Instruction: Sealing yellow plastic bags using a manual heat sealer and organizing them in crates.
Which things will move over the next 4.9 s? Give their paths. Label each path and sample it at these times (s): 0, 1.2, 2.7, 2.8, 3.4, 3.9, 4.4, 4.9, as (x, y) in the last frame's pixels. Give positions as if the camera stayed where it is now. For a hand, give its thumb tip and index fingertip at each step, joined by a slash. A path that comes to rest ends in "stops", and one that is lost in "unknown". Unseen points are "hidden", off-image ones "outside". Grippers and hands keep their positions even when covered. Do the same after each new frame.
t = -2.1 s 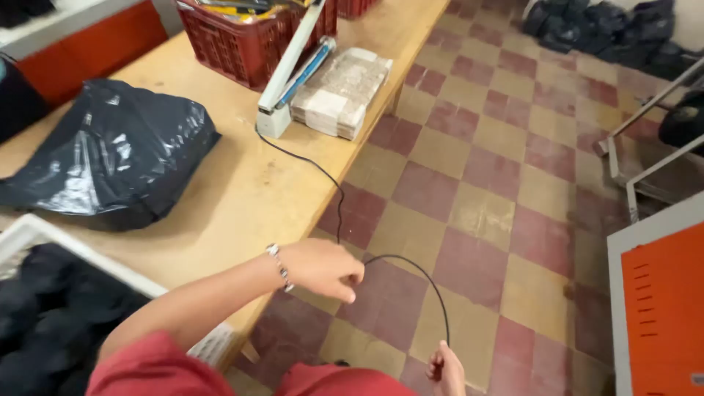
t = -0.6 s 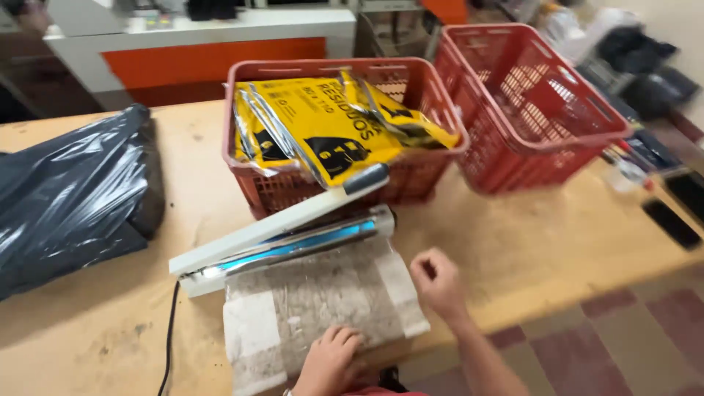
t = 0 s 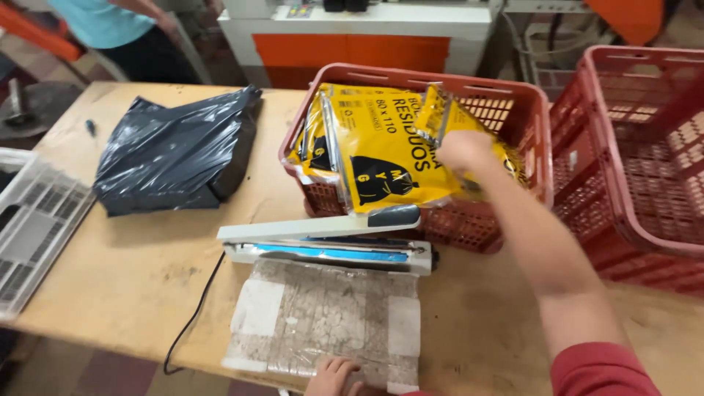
yellow pack of garbage bags: (462, 141) (354, 311) (330, 288) (333, 297) (331, 326) (321, 327) (324, 326) (331, 322)
left hand: (363, 382)/(359, 366) (305, 350)/(295, 339) unknown
right hand: (448, 156)/(451, 159) (554, 213)/(557, 206) (364, 329)/(366, 303) (361, 319)/(365, 308) (367, 275)/(385, 274) (378, 262)/(383, 261) (383, 253)/(388, 251) (391, 252)/(394, 250)

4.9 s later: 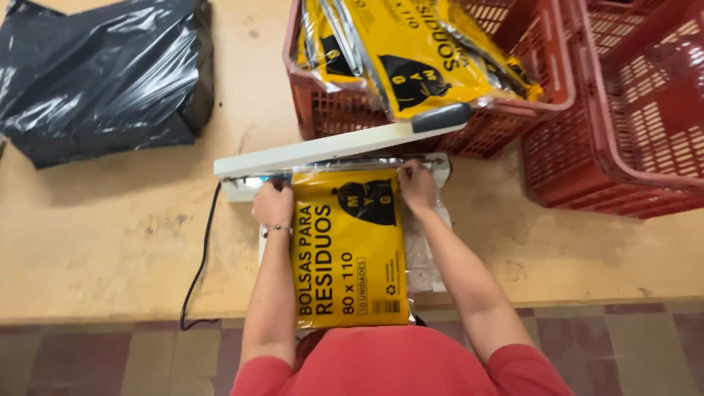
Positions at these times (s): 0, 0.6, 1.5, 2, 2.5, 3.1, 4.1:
white manual heat sealer with lever: (336, 157) (336, 157) (335, 169) (334, 167) (329, 170) (327, 166) (299, 173)
left hand: (286, 183)/(284, 185) (281, 183)/(280, 187) (280, 187)/(278, 191) (318, 210)/(293, 194) (368, 227)/(353, 200) (330, 137)/(328, 137) (335, 141)/(324, 142)
right hand: (401, 170)/(403, 168) (399, 166)/(403, 166) (335, 145)/(347, 155) (334, 143)/(344, 153) (337, 143)/(345, 153) (336, 151)/(334, 156) (390, 113)/(385, 94)

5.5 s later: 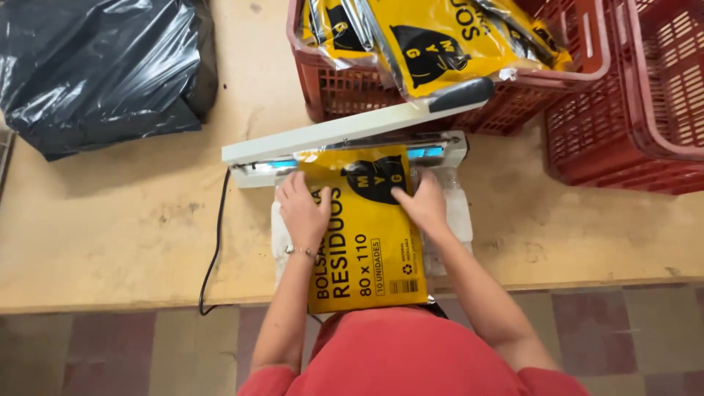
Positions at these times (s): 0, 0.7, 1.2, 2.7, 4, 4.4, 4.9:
yellow pack of garbage bags: (363, 229) (362, 229) (365, 230) (358, 205) (354, 209) (356, 213) (360, 218)
left hand: (328, 190)/(304, 174) (302, 156)/(295, 158) (297, 157)/(295, 158) (293, 163)/(290, 164) (287, 168)/(283, 169) stops
right hand: (391, 190)/(416, 171) (408, 149)/(406, 148) (402, 146)/(404, 144) (397, 145)/(407, 150) stops

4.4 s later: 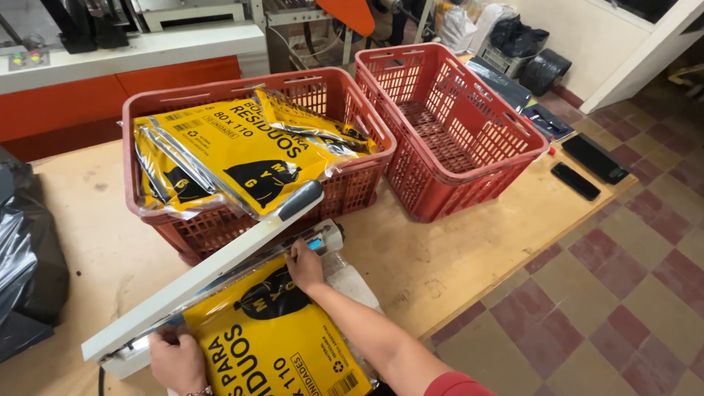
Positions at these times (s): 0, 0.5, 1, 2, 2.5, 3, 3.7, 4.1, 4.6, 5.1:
white manual heat sealer with lever: (215, 277) (215, 277) (215, 277) (207, 277) (225, 280) (232, 284) (235, 281) (234, 278) stops
yellow pack of garbage bags: (275, 339) (282, 341) (281, 344) (278, 350) (281, 353) (279, 358) (267, 325) (261, 318) (262, 331) (266, 330)
left hand: (181, 332)/(176, 331) (185, 334)/(182, 330) (184, 333)/(181, 330) (180, 328)/(174, 328) (182, 326)/(175, 330) (189, 324)/(173, 328) (247, 347)/(197, 359) (243, 341)/(204, 355) (221, 341)/(209, 362) (225, 337)/(206, 351)
right hand: (287, 254)/(295, 256) (286, 252)/(295, 255) (288, 253)/(294, 253) (240, 266)/(244, 268) (206, 263)/(229, 259) (216, 265)/(232, 269) (226, 259)/(233, 262) stops

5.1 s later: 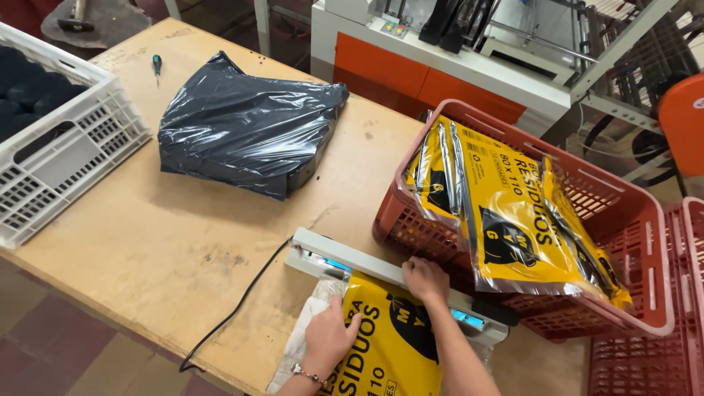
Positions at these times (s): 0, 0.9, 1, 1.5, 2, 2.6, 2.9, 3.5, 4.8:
yellow pack of garbage bags: (387, 343) (379, 385) outside outside outside outside outside outside outside
left hand: (360, 314)/(341, 307) (364, 325)/(349, 324) (366, 337)/(350, 337) (361, 323)/(350, 316) (357, 296)/(360, 295) (342, 275)/(345, 277) (336, 272)/(340, 272) (329, 278)/(329, 279) outside
right hand: (411, 264)/(410, 273) (376, 273)/(382, 259) (364, 288)/(372, 262) (361, 300)/(388, 320) (389, 311)/(401, 322) (435, 304)/(437, 302) (435, 305)/(437, 298) (439, 301)/(452, 298) outside

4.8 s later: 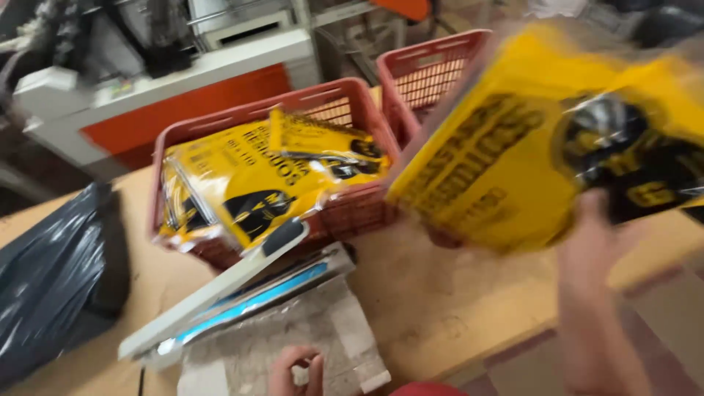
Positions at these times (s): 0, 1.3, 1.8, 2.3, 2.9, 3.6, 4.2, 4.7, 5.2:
yellow pack of garbage bags: (544, 143) (406, 147) (406, 147) hidden hidden hidden hidden hidden hidden
yellow pack of garbage bags: (248, 176) (248, 176) (257, 155) (239, 107) (191, 371) (296, 377) (295, 376) (301, 375) (293, 359)
left hand: (317, 353)/(315, 353) (326, 375)/(324, 379) unknown
right hand: (599, 191)/(625, 190) (278, 195)/(262, 196) (233, 204)/(239, 205) (180, 35)/(196, 31) (197, 282)/(207, 311) (311, 290)/(317, 286) (315, 279)/(322, 276) (314, 278)/(321, 277) (311, 273)/(319, 269)

